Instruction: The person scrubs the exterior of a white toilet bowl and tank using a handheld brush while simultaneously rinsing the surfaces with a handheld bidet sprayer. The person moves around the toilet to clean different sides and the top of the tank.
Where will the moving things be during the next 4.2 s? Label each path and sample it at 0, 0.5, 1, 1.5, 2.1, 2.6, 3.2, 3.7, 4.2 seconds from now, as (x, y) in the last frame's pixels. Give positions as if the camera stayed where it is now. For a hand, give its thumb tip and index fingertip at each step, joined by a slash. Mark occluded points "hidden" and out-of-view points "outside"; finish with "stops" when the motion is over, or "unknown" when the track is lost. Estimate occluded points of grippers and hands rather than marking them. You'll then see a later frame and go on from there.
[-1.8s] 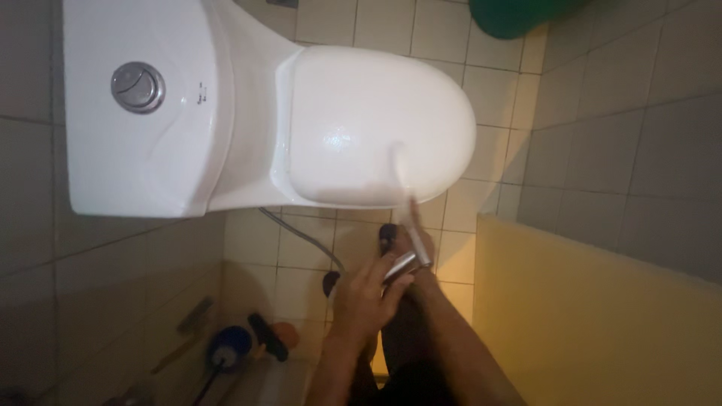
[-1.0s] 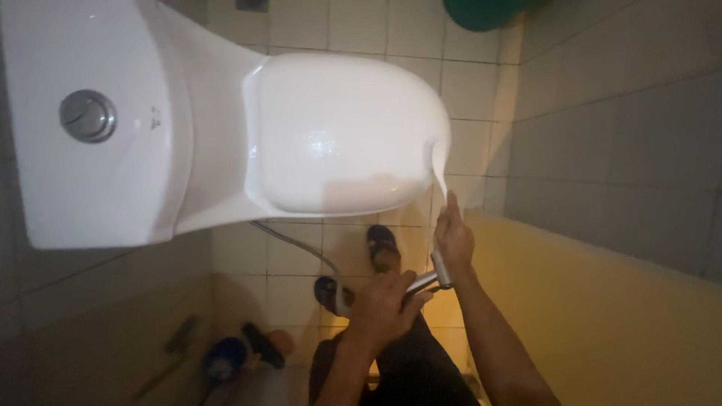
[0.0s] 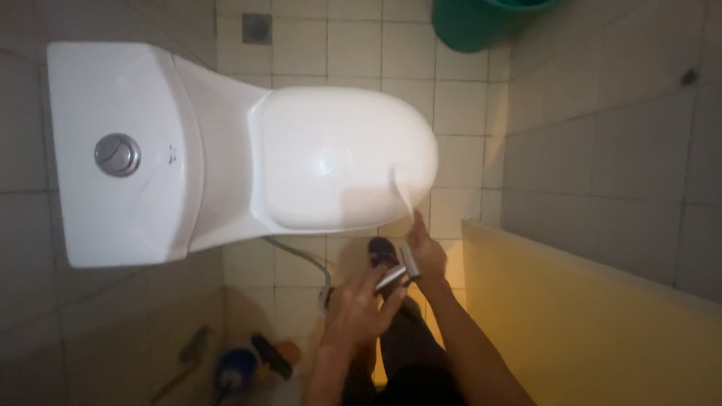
white scrub brush: (405, 195) (436, 152) (442, 165) (431, 208) (448, 176) (446, 134) (406, 80) (426, 148) (415, 114)
chrome bidet sprayer: (394, 274) (416, 281) (427, 273) (426, 278) (430, 271) (439, 237) (426, 215) (430, 217) (434, 218)
left hand: (405, 294)/(390, 272) (423, 296)/(405, 275) (434, 288)/(415, 264) (433, 293)/(419, 269) (435, 289)/(418, 269) (446, 251)/(427, 233) (435, 229)/(415, 214) (439, 229)/(419, 214) (444, 231)/(423, 217)
right hand: (407, 230)/(417, 209) (436, 182)/(444, 167) (439, 194)/(449, 180) (431, 235)/(439, 219) (450, 206)/(456, 193) (452, 159)/(456, 145) (419, 104)/(420, 92) (433, 180)/(438, 162) (427, 144)/(431, 129)

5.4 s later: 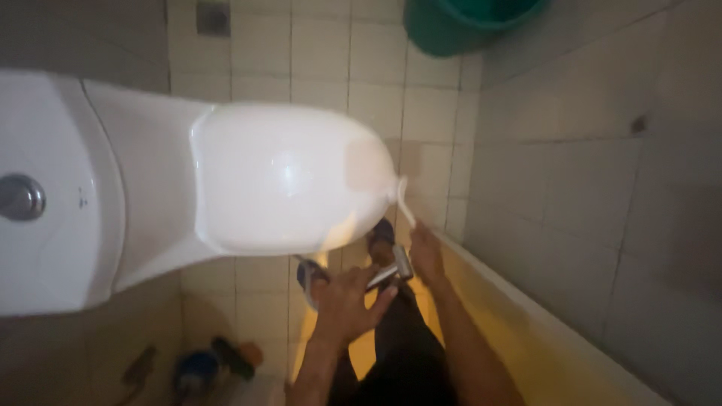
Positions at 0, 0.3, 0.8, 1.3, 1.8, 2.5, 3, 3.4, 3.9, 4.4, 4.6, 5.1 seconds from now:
white scrub brush: (403, 205) (394, 154) (309, 105) (348, 125) (373, 200) (382, 157) (384, 243) (390, 216) (388, 167) (388, 199) (387, 154) (387, 222)
chrome bidet sprayer: (387, 273) (378, 263) (354, 254) (355, 258) (357, 287) (372, 290) (399, 287) (381, 284) (376, 286) (378, 289) (376, 286) (382, 288)
left hand: (393, 286)/(376, 263) (386, 281)/(368, 262) (362, 268)/(345, 254) (362, 274)/(344, 257) (361, 307)/(347, 283) (378, 307)/(367, 281) (406, 302)/(399, 272) (389, 301)/(377, 277) (383, 305)/(365, 290) (387, 307)/(372, 281) stops
right hand: (416, 225)/(416, 214) (414, 170)/(411, 161) (335, 110)/(333, 106) (370, 138)/(368, 132) (382, 229)/(390, 214) (388, 192)/(396, 174) (387, 269)/(396, 248) (392, 248)/(402, 224) (396, 203)/(403, 183) (389, 237)/(399, 218) (393, 190)/(402, 171) (385, 259)/(396, 237)

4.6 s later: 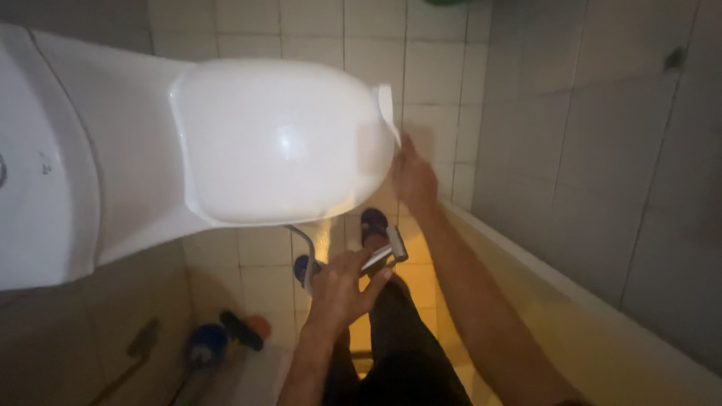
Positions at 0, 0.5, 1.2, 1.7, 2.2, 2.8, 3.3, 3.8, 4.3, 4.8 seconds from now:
white scrub brush: (389, 118) (392, 192) (390, 161) (348, 167) (266, 196) (315, 136) (249, 217) (247, 221) (194, 254) (166, 171)
chrome bidet sprayer: (381, 255) (387, 257) (389, 241) (356, 245) (297, 260) (289, 277) (286, 298) (242, 333) (216, 348) (207, 351)
left hand: (390, 275)/(374, 253) (395, 276)/(380, 252) (396, 257)/(381, 239) (362, 258)/(345, 243) (301, 271)/(288, 260) (295, 290)/(280, 278) (296, 315)/(276, 297) (252, 347)/(234, 330) (223, 360)/(207, 346) (214, 364)/(204, 347)
right hand: (397, 157)/(406, 137) (390, 229)/(401, 207) (392, 200)/(401, 181) (354, 208)/(362, 178) (306, 237)/(298, 201) (330, 181)/(337, 153) (279, 247)/(282, 222) (269, 258)/(271, 227) (218, 289)/(227, 263) (177, 196)/(184, 173)

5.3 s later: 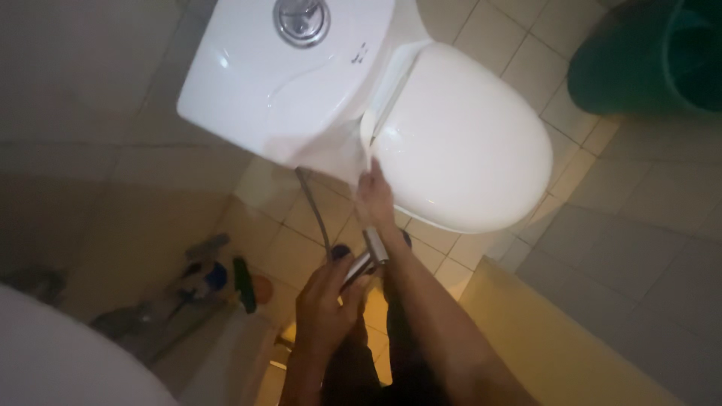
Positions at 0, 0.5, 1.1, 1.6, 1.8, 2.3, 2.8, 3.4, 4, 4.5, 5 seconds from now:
white scrub brush: (367, 140) (367, 153) (405, 60) (343, 174) (364, 132) (394, 72) (351, 165) (365, 132) (409, 35) (349, 159) (393, 66)
chrome bidet sprayer: (361, 264) (365, 261) (361, 252) (366, 252) (367, 249) (366, 256) (357, 257) (360, 252) (370, 246) (376, 250) (375, 260)
left hand: (364, 279)/(352, 257) (368, 279)/(350, 253) (369, 274)/(345, 245) (374, 273)/(351, 243) (373, 273)/(352, 243) (371, 273)/(353, 245) (363, 280)/(344, 254) (362, 270)/(345, 245) (371, 261)/(356, 241) (380, 268)/(361, 239) (379, 282)/(360, 256)
right hand: (364, 174)/(374, 160) (368, 187)/(374, 171) (397, 92)/(409, 76) (341, 197)/(353, 182) (355, 170)/(370, 153) (388, 102)/(403, 86) (348, 192)/(364, 176) (350, 176)/(377, 157) (407, 70)/(413, 50) (346, 187)/(356, 174) (388, 100)/(400, 84)

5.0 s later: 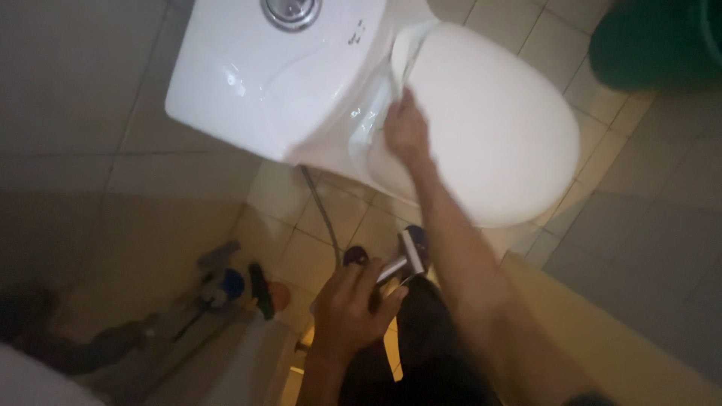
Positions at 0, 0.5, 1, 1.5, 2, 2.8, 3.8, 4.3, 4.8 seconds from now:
white scrub brush: (399, 68) (376, 116) (378, 166) (393, 168) (447, 35) (494, 176) (396, 133) (358, 139) (386, 28)
chrome bidet sprayer: (395, 267) (391, 273) (391, 282) (405, 272) (424, 261) (447, 234) (415, 234) (387, 246) (410, 226)
left hand: (401, 291)/(379, 265) (399, 292)/(377, 266) (400, 301)/(379, 273) (414, 292)/(392, 269) (431, 284)/(410, 257) (457, 257)/(431, 231) (416, 253)/(399, 233) (391, 265)/(368, 235) (421, 251)/(392, 221)
right hand: (396, 102)/(407, 85) (374, 147)/(385, 129) (390, 199)/(392, 189) (408, 206)/(411, 184) (465, 69)/(469, 59) (514, 205)/(517, 189) (414, 172)/(408, 165) (368, 187)/(367, 170) (403, 82)/(403, 59)

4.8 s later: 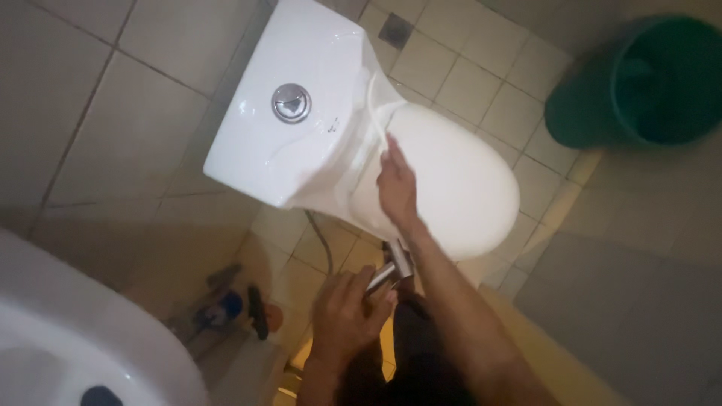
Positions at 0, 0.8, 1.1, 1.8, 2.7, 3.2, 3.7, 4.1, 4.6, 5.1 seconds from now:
white scrub brush: (375, 116) (367, 141) (331, 205) (336, 199) (382, 73) (366, 155) (323, 229) (319, 228) (349, 185) (379, 86)
chrome bidet sprayer: (384, 275) (370, 286) (337, 321) (339, 328) (383, 255) (354, 294) (327, 346) (323, 351) (347, 325) (371, 283)
left hand: (391, 296)/(369, 271) (378, 301)/(358, 276) (343, 340)/(323, 311) (348, 344)/(328, 317) (393, 270)/(372, 249) (362, 309)/(344, 288) (335, 361)/(314, 338) (332, 369)/(310, 342) (354, 341)/(334, 319) (382, 297)/(359, 276)
right hand: (386, 157)/(388, 137) (372, 183)/(376, 161) (331, 244)/(338, 223) (335, 243)/(342, 219) (402, 110)/(397, 94) (366, 197)/(370, 174) (326, 268)/(329, 245) (322, 269)/(326, 249) (356, 225)/(361, 202) (393, 123)/(393, 104)

